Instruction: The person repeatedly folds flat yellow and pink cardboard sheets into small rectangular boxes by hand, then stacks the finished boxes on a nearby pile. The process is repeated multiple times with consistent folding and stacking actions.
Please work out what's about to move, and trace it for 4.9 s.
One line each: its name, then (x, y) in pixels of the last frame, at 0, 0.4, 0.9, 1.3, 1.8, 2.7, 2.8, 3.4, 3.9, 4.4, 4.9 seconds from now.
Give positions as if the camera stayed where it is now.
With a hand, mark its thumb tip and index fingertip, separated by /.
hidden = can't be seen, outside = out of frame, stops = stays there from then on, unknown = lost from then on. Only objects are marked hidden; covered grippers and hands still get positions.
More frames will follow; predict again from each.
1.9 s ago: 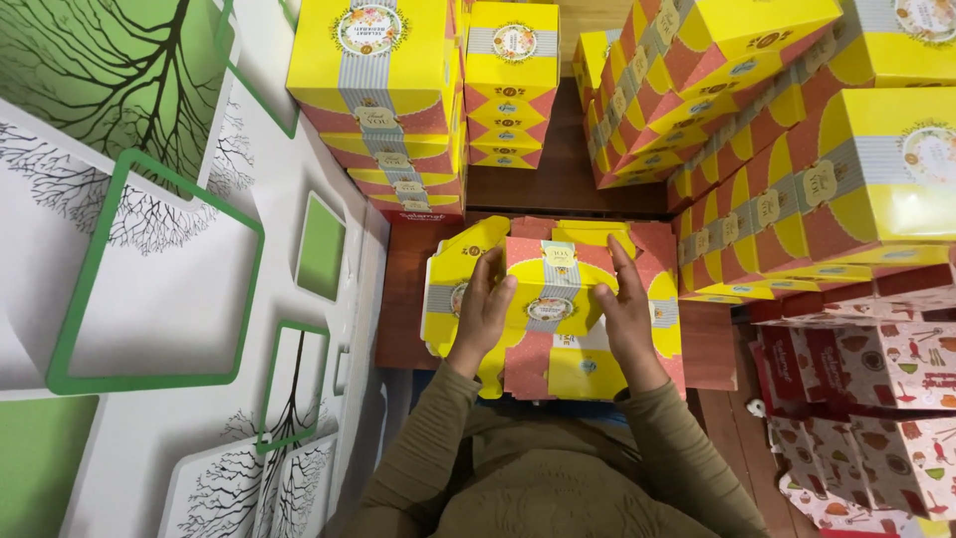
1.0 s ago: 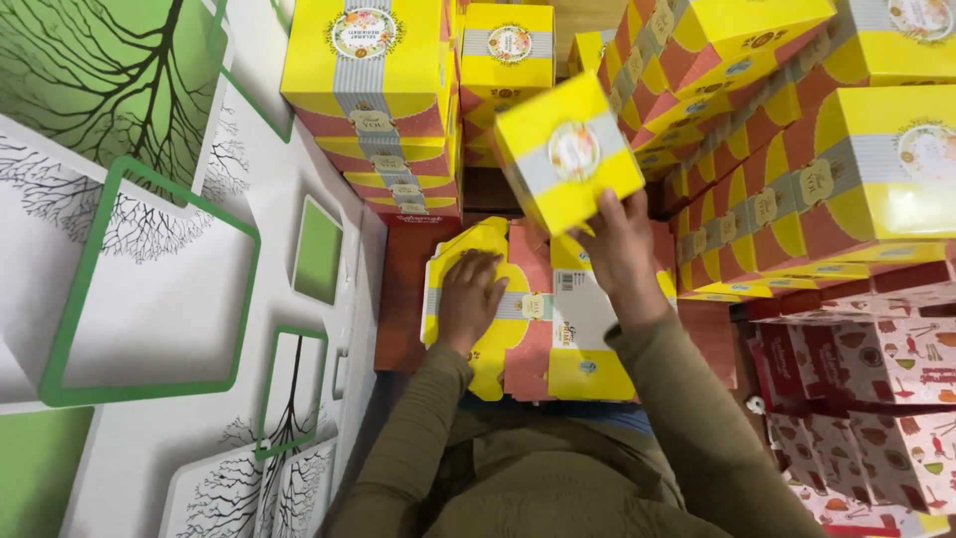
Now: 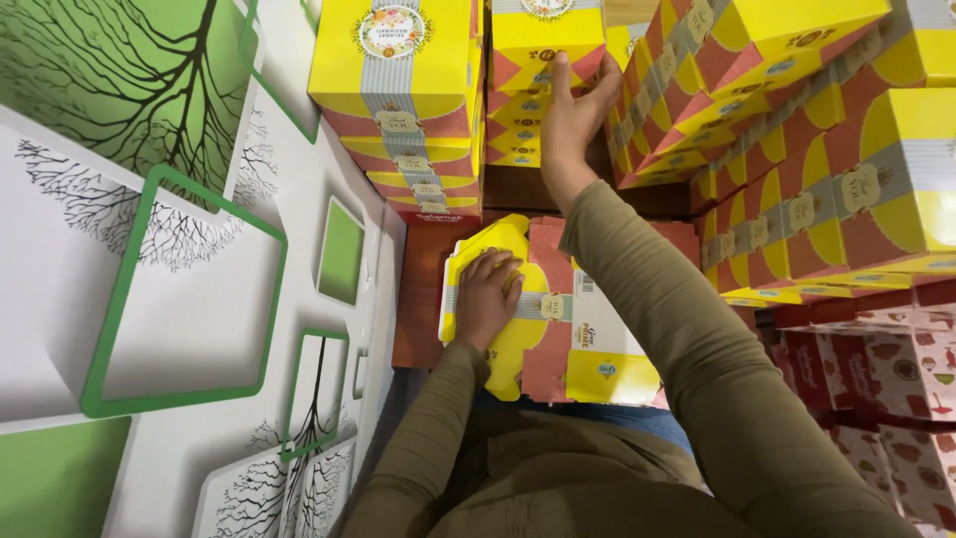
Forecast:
yellow and pink foldable cardboard box blank: (575, 311) (575, 311) (575, 311) (575, 311) (594, 313) (632, 334) (653, 334) (596, 315) (586, 308) stops
left hand: (520, 278)/(520, 262) (518, 278)/(520, 262) (521, 279)/(521, 263) (511, 289)/(517, 271) (469, 303)/(440, 278) (426, 299)/(427, 293) (421, 302)/(418, 299) (427, 294)/(434, 287) (442, 347)/(475, 328) (466, 347)/(476, 327) (472, 327)/(470, 322)
right hand: (567, 60)/(598, 52) (556, 67)/(585, 58) (562, 198)/(582, 167) (605, 309)/(613, 278) (634, 328)/(666, 292) (683, 313)/(735, 272) (700, 307)/(765, 267) (688, 338)/(692, 333) (661, 387)/(655, 354) (663, 349)/(682, 308) (655, 340)/(646, 309)

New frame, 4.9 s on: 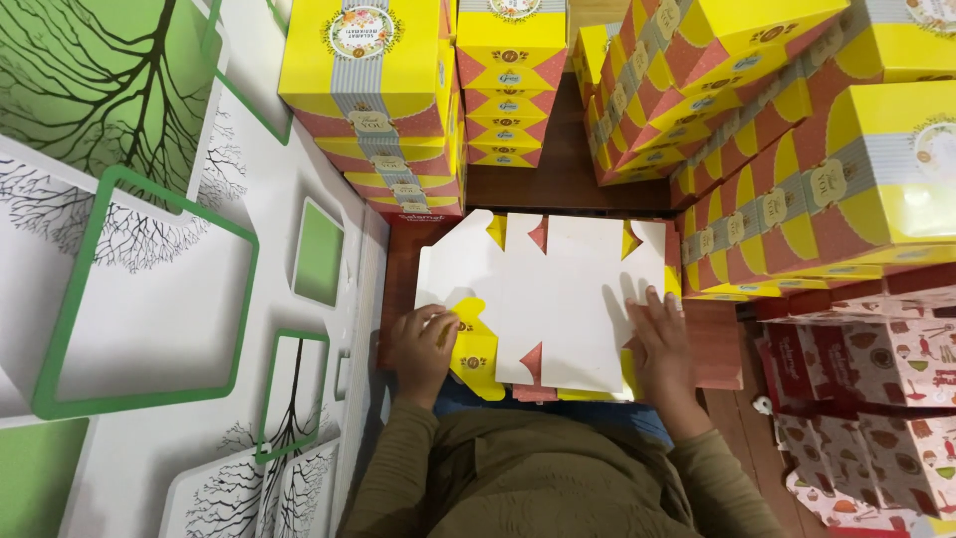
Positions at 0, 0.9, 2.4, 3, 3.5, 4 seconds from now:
left hand: (457, 323)/(455, 318) (537, 379)/(539, 300) (527, 289)/(519, 258) (559, 311)/(524, 256) (558, 315)/(523, 254) (558, 312)/(536, 256)
right hand: (638, 332)/(628, 302) (568, 338)/(584, 284) (604, 325)/(613, 286) (559, 292)/(568, 256) (551, 243)/(568, 213) (566, 290)/(574, 259)

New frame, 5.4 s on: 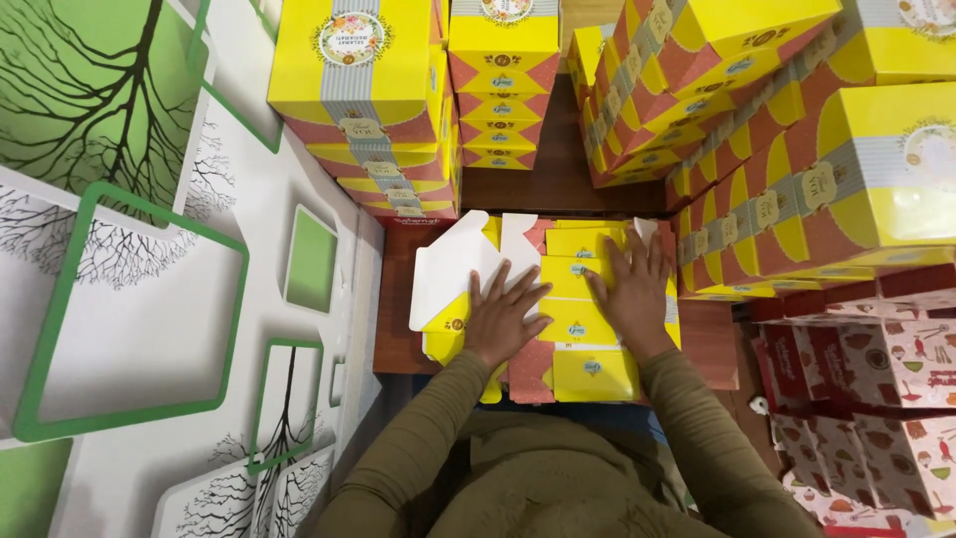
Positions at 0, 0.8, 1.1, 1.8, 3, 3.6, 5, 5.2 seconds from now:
left hand: (549, 318)/(549, 286) (549, 317)/(548, 286) (550, 317)/(549, 286) (550, 316)/(550, 287) (550, 317)/(549, 285) (550, 314)/(547, 288) (471, 266)/(475, 245) (457, 266)/(451, 243)
right hand: (587, 271)/(606, 239) (607, 260)/(657, 219) (606, 265)/(664, 220) (624, 243)/(670, 202) (595, 276)/(602, 260) (550, 290)/(555, 255) (523, 279)/(517, 271) (559, 297)/(553, 273)

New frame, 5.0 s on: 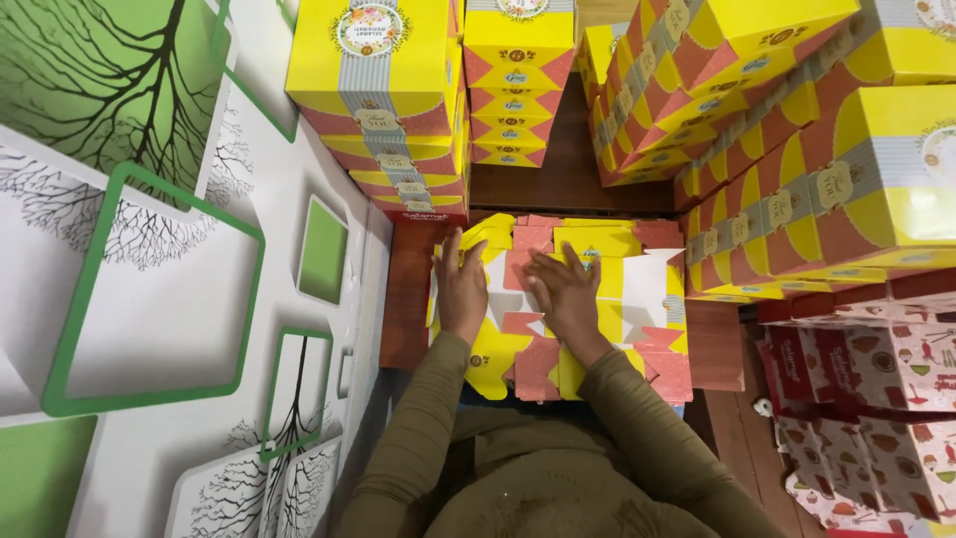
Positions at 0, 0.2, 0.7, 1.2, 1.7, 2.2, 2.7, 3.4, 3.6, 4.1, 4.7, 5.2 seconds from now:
yellow and pink foldable cardboard box blank: (550, 297) (555, 293) (557, 284) (554, 276) (545, 262) (533, 275) (529, 279) (527, 309) (525, 307) (532, 300) (535, 304) (569, 312)
left hand: (479, 262)/(483, 241) (465, 263)/(459, 239) (559, 349)/(558, 311) (569, 297)/(557, 323) (550, 295)/(551, 303) (573, 325)/(564, 314) (549, 319)/(548, 310) (528, 284)/(551, 290) (527, 287)/(549, 284) (539, 302)/(556, 294) (585, 329)/(579, 358) (566, 374)/(530, 395)
right hand: (531, 276)/(525, 269) (567, 295)/(562, 270) (673, 353)/(698, 325) (654, 337)/(646, 331) (625, 303)/(635, 291) (602, 324)/(595, 323) (608, 269)/(631, 232) (600, 302)/(597, 294) (618, 302)/(612, 297) (604, 327)/(608, 320) (602, 364)/(599, 337) (607, 299)/(597, 269)

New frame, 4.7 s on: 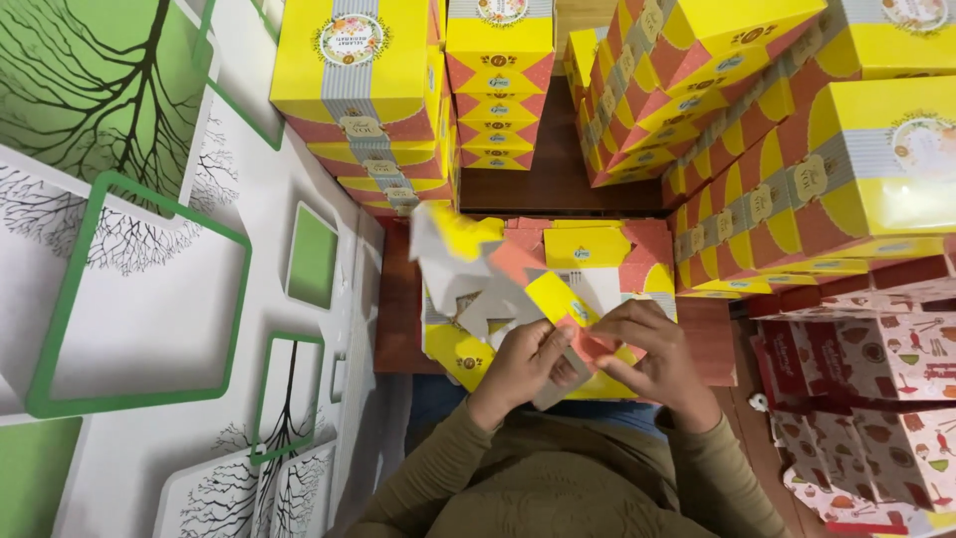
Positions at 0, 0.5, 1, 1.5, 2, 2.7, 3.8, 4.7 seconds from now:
yellow and pink foldable cardboard box blank: (523, 302) (555, 309) (544, 293) (553, 285) (559, 261) (565, 282) (563, 285) (597, 279)
left hand: (573, 326)/(568, 355) (554, 370)/(519, 392) (517, 317)/(519, 302) (533, 319)/(533, 303) (546, 332)/(547, 306) (500, 298)/(513, 300) (510, 301)/(527, 322) (551, 318)/(572, 320)
right hand: (589, 359)/(586, 333) (592, 295)/(581, 266) (573, 299)/(580, 278) (566, 309)/(563, 287) (560, 318)/(552, 312) (556, 321)/(541, 314) (573, 292)/(573, 315) (566, 296)/(585, 290)

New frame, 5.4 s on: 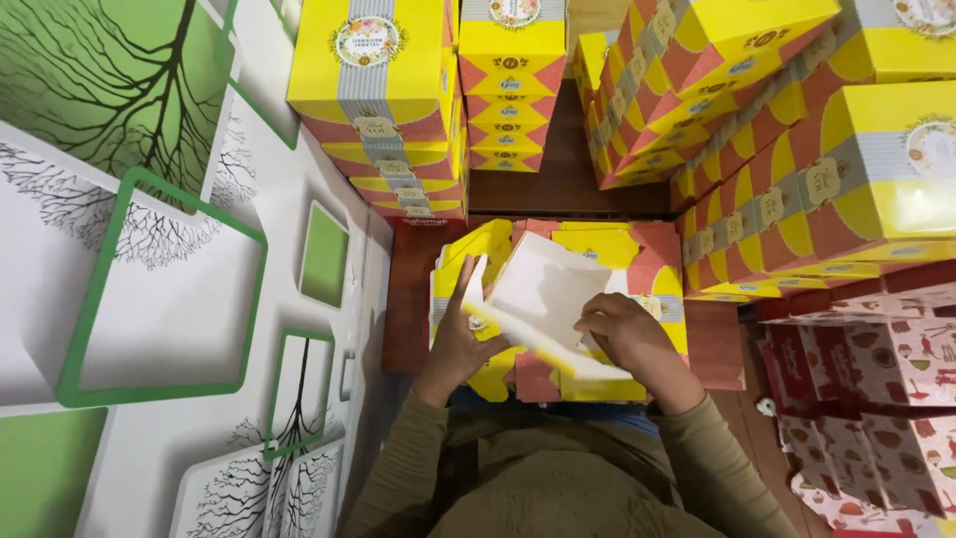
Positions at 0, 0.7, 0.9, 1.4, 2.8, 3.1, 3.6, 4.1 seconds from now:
yellow and pink foldable cardboard box blank: (544, 302) (532, 279) (538, 291) (544, 290) (541, 295) (549, 289) stops
left hand: (522, 337)/(465, 253) (522, 299)/(484, 262) (523, 303)/(488, 269) (490, 295)/(495, 272) (491, 296)/(486, 268) (506, 352)/(467, 252) (534, 335)/(483, 249) (503, 289)/(495, 245)
right hand: (587, 329)/(580, 330) (620, 304)/(612, 271) (582, 316)/(593, 277) (583, 312)/(588, 277) (578, 308)/(581, 282) (590, 349)/(622, 261) (611, 337)/(633, 255) (626, 294)/(614, 249)

